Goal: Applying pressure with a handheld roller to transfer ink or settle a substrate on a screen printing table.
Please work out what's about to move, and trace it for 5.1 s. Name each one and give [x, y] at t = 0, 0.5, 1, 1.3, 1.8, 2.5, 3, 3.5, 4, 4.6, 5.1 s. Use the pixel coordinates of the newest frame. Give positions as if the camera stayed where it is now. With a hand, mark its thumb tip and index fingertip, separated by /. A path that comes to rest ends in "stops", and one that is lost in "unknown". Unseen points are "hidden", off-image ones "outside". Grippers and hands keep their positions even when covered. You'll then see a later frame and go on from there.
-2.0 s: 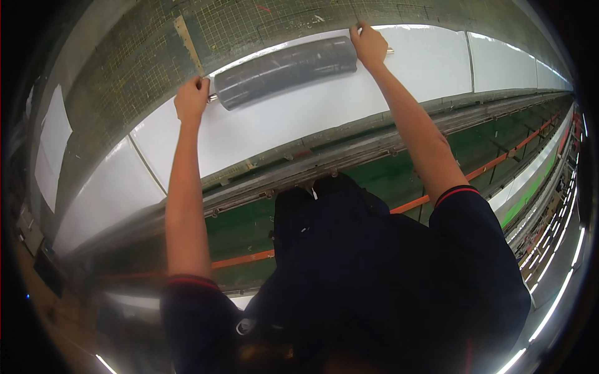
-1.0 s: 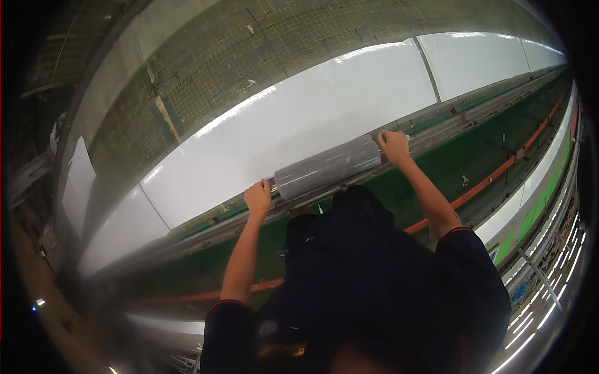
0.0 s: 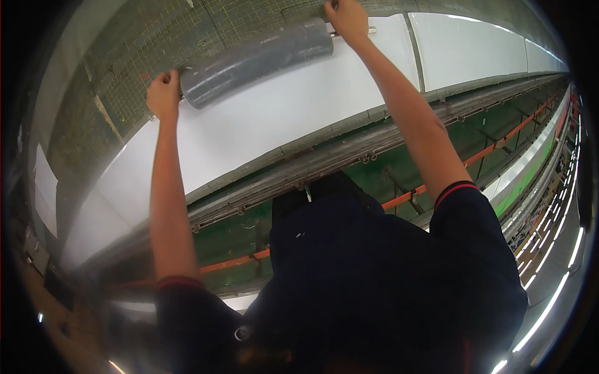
gray roller with metal handles: [256, 61] [295, 152] [321, 145] [361, 109] [337, 17] [374, 110] [387, 113] [426, 73] [395, 0] [432, 93] [450, 102]
left hand: [174, 70]/[171, 82] [225, 167]/[225, 173] [253, 158]/[250, 168] [284, 110]/[282, 121] [245, 2]/[245, 17] [301, 124]/[298, 128] [323, 124]/[317, 138] [366, 67]/[362, 81] outside [383, 98]/[375, 106] [414, 101]/[406, 111]
right hand: [327, 3]/[334, 7] [361, 116]/[362, 117] [381, 113]/[384, 117] [416, 80]/[417, 88] outside [424, 84]/[425, 84] [431, 85]/[432, 92] [458, 51]/[458, 54] outside [467, 71]/[465, 75] [475, 89]/[476, 96]

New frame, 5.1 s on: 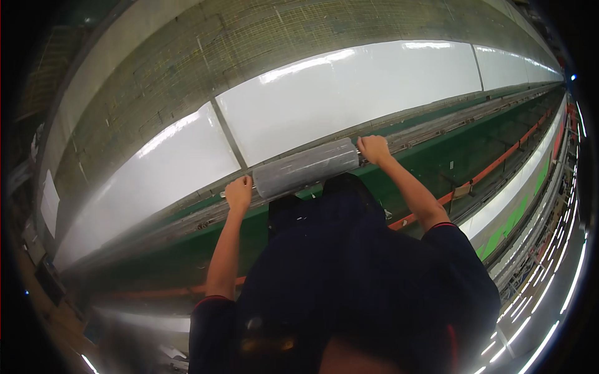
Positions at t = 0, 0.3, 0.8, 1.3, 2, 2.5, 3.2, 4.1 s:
gray roller with metal handles: [305, 167] [343, 133] [312, 55] [340, 121] [388, 131] [404, 85] [400, 73] [445, 110]
left hand: [247, 177]/[246, 187] [282, 133]/[279, 141] [245, 45]/[238, 54] [274, 128]/[274, 133] [336, 138]/[330, 149] [352, 81]/[348, 82] [345, 66]/[340, 74] [412, 110]/[406, 121]
right hand: [357, 140]/[365, 149] [392, 104]/[395, 112] [361, 19]/[367, 23] [388, 92]/[389, 93] [425, 108]/[429, 116] [431, 66]/[432, 66] [429, 54]/[430, 57] [465, 94]/[466, 100]

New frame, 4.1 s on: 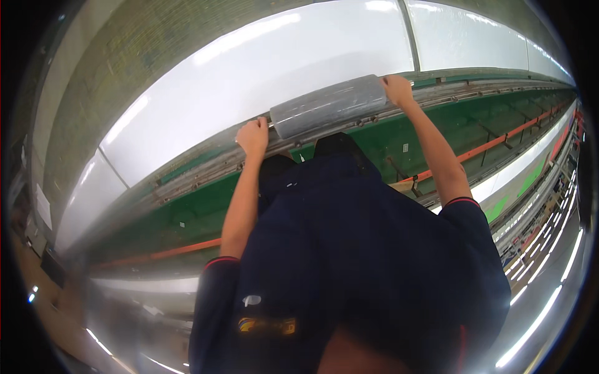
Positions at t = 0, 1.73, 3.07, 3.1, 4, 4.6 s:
gray roller with metal handles: [328, 106] [339, 99] [400, 16] [402, 21] [443, 78] [437, 8]
left hand: [260, 117]/[258, 128] [280, 109]/[274, 120] outside [338, 0]/[330, 6] [402, 71]/[394, 81] outside
right hand: [377, 78]/[384, 85] [394, 71]/[395, 72] outside/[435, 1] [438, 3]/[437, 8] [470, 67]/[470, 74] outside

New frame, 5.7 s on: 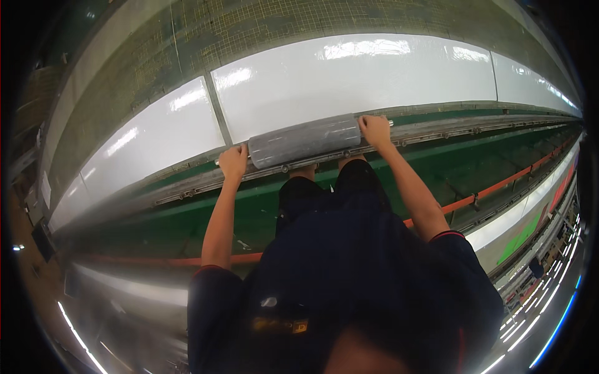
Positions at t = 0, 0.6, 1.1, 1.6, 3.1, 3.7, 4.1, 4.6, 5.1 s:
gray roller with metal handles: [305, 139] [370, 102] [361, 37] [375, 93] [434, 73] [424, 40] [427, 49] [435, 88] [436, 117]
left hand: [244, 143]/[242, 154] [303, 89]/[302, 94] [300, 11]/[294, 15] [312, 82]/[309, 88] [384, 52]/[382, 57] [366, 5]/[364, 13] [372, 17]/[370, 25] [380, 73]/[381, 80] [385, 111]/[383, 117]
right hand: [359, 117]/[364, 125] [418, 85]/[419, 88] [408, 17]/[411, 16] [421, 79]/[420, 82] [463, 61]/[462, 64] [452, 25]/[450, 24] [457, 34]/[454, 34] [463, 75]/[463, 78] [464, 106]/[465, 106]

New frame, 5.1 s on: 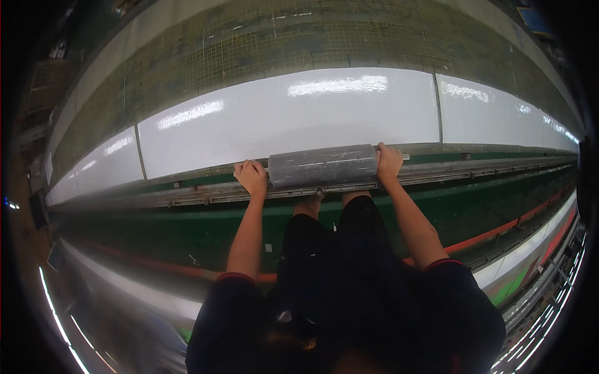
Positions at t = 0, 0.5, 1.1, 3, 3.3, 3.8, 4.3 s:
gray roller with metal handles: [323, 166] [330, 167] [403, 137] [394, 159] [408, 165] [403, 159] [402, 158]
left hand: [253, 161]/[255, 167] [263, 162]/[261, 172] [337, 127]/[338, 129] [347, 150]/[343, 158] [355, 155]/[351, 161] [352, 152]/[346, 159] [351, 151]/[345, 158]
right hand: [378, 150]/[381, 151] [383, 151]/[384, 153] [442, 120]/[443, 120] [501, 164]/[510, 152] [501, 202]/[510, 192] [512, 218]/[519, 210] [520, 231]/[525, 225]

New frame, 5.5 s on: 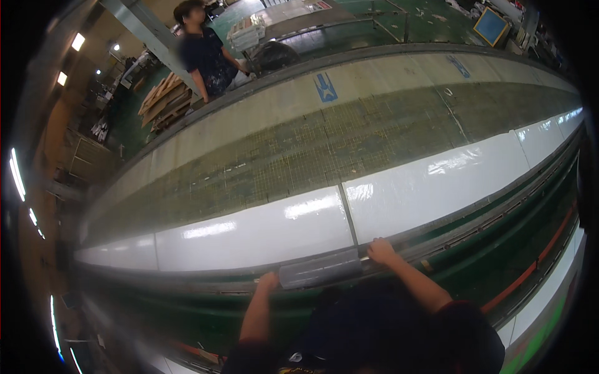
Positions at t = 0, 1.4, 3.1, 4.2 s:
left hand: [280, 272]/[275, 276] [403, 269]/[399, 264] [539, 178]/[536, 178] [555, 141]/[553, 140]
right hand: [369, 250]/[372, 249] [388, 332]/[383, 333] [570, 241]/[569, 245] unknown

